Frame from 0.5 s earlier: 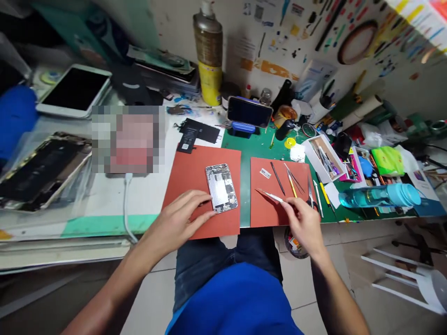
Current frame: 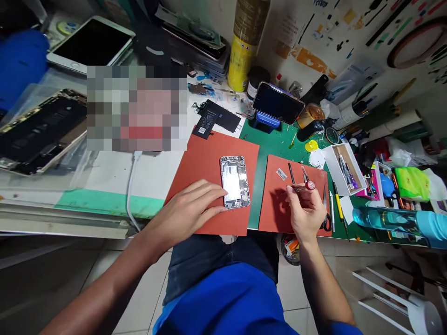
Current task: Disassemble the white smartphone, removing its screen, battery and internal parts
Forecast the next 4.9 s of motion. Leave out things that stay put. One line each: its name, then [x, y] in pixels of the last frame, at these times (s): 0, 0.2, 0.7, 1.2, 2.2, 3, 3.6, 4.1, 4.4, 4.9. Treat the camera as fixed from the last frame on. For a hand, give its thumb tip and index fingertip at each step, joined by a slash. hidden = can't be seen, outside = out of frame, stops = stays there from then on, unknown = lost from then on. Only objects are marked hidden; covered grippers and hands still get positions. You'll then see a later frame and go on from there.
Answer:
silver screwdriver with red cap: [302, 186] [308, 189] [274, 185] [270, 184] [266, 187] [265, 187] [263, 185] [265, 186] [261, 186] [251, 189]
left hand: [223, 207]/[227, 198] [224, 207]/[228, 200] [227, 208]/[232, 184] [226, 209]/[234, 184] [226, 209]/[235, 188] [227, 209]/[230, 187] [225, 207]/[230, 184] [226, 206]/[233, 183] [226, 207]/[230, 182] [210, 203]/[230, 204]
right hand: [292, 189]/[297, 191] [297, 188]/[326, 170] [268, 187]/[285, 169] [263, 188]/[277, 168] [259, 181]/[266, 190] [259, 185]/[263, 188] [259, 187]/[260, 189] [259, 188]/[258, 189] [258, 188]/[257, 190] [250, 188]/[244, 178]

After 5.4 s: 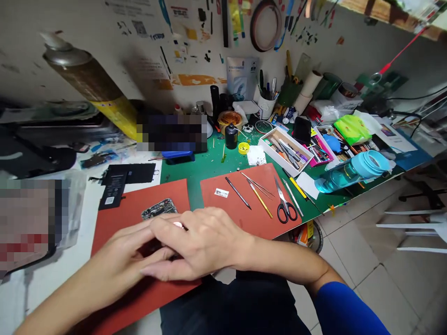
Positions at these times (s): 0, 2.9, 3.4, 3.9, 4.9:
opened smartphone chassis: [161, 214] [162, 226] [156, 222] [158, 224] [154, 228]
silver screwdriver with red cap: [175, 226] [168, 239] [168, 247] [168, 244] [169, 241]
black-handled scissors: [284, 205] [301, 112] hidden hidden hidden
thin black pry tool: [238, 193] [238, 193] [238, 193] [236, 187] [283, 194]
left hand: [169, 242]/[187, 222] [174, 238]/[187, 238] [171, 241]/[186, 242] [174, 241]/[186, 239] [180, 239]/[186, 237]
right hand: [134, 275]/[148, 226] [305, 129]/[304, 126] [269, 77]/[267, 82] [244, 202]/[244, 204] [256, 201]/[254, 203]

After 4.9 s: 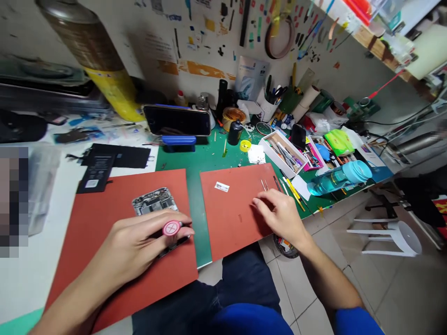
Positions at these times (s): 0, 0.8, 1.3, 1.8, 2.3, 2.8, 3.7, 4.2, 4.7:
opened smartphone chassis: [157, 214] [156, 211] [155, 216] [158, 225] [166, 221] [165, 221] [156, 218] [163, 221] [163, 221]
silver screwdriver with red cap: [172, 229] [174, 228] [183, 219] [162, 219] [175, 217] [172, 220] [209, 203] [241, 225] [243, 226]
small flat part with white label: [222, 187] outside hidden hidden hidden hidden hidden hidden hidden
left hand: [185, 227]/[188, 227] [178, 227]/[188, 230] [189, 225]/[185, 232] [143, 242]/[147, 225] [153, 261]/[153, 241] [155, 261]/[156, 240] [167, 228]/[178, 231] [231, 183]/[234, 185] unknown
right hand: [257, 197]/[254, 200] outside [219, 145]/[201, 130] [167, 211]/[151, 208] [174, 222]/[165, 216] [174, 223]/[157, 220] [205, 196]/[220, 187] [245, 218]/[249, 212] [243, 219]/[249, 211]

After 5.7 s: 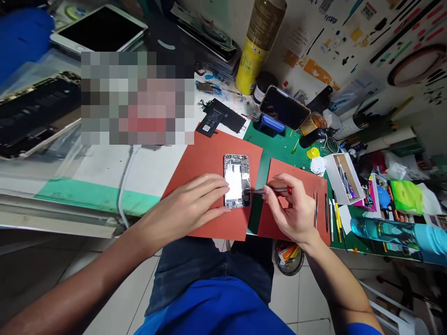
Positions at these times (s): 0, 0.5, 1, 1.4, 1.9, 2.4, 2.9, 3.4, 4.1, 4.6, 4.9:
silver screwdriver with red cap: [269, 191] [265, 191] [255, 194] [257, 192] [255, 190] [260, 190] [269, 191] [272, 199] [269, 196] [261, 189] [264, 189]
left hand: [227, 208]/[232, 193] [228, 208]/[233, 192] [223, 205]/[233, 192] [227, 206]/[234, 193] [226, 206]/[232, 193] [227, 207]/[232, 193] [228, 209]/[231, 191] [236, 206]/[238, 196] [235, 204]/[239, 198] stops
right hand: [269, 190]/[271, 181] [264, 190]/[265, 183] [252, 193]/[253, 202] [255, 192]/[254, 196] [254, 193]/[249, 192] [254, 194]/[250, 190] [266, 192]/[270, 185] [271, 199]/[281, 191] [268, 196]/[274, 190] [258, 194]/[254, 187] [258, 193]/[255, 186]

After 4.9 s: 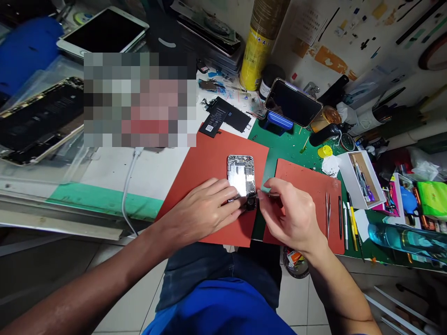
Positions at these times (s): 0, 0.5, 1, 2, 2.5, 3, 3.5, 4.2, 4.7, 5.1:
opened smartphone chassis: [242, 181] [241, 182] [242, 183] [252, 181] [264, 178] [264, 178] [256, 185] [242, 183] stops
silver screwdriver with red cap: [270, 195] [283, 198] [272, 199] [301, 215] [307, 222] [304, 222] [333, 232] [282, 211] [280, 211] [268, 209]
left hand: [239, 207]/[240, 204] [240, 208]/[243, 202] [236, 209]/[242, 210] [276, 209]/[275, 210] [310, 189]/[302, 189] [305, 178]/[301, 181] [248, 193]/[253, 191] [226, 212]/[233, 205] stops
right hand: [262, 199]/[259, 191] [278, 197]/[284, 194] [274, 193]/[280, 194] [307, 213]/[307, 212] [313, 222]/[313, 222] [307, 221]/[309, 220] [322, 231]/[337, 225] [280, 214]/[283, 204] [274, 214]/[273, 214] [270, 210]/[270, 224]

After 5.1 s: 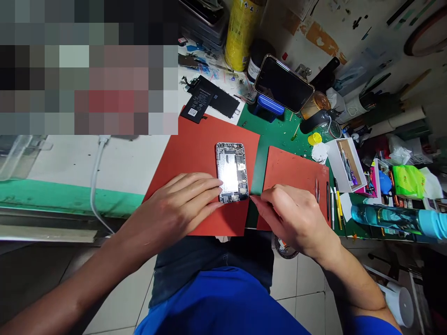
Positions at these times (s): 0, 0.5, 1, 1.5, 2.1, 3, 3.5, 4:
opened smartphone chassis: [232, 172] [232, 173] [232, 173] [231, 172] [232, 173] [245, 161] [245, 161] [231, 173]
silver screwdriver with red cap: [262, 197] [264, 196] [264, 195] [267, 195] [279, 194] [293, 220] [298, 220] [294, 212]
left hand: [218, 205]/[224, 196] [217, 204]/[224, 194] [218, 204]/[224, 194] [218, 204]/[226, 193] [221, 201]/[227, 194] [302, 174]/[292, 177] [303, 169]/[302, 165] [220, 207]/[231, 192]
right hand: [263, 198]/[264, 212] [262, 203]/[261, 204] [265, 200]/[263, 202] [263, 199]/[264, 199] [281, 187]/[293, 190] [294, 215]/[299, 217] [298, 215]/[305, 218] [289, 211]/[302, 207]

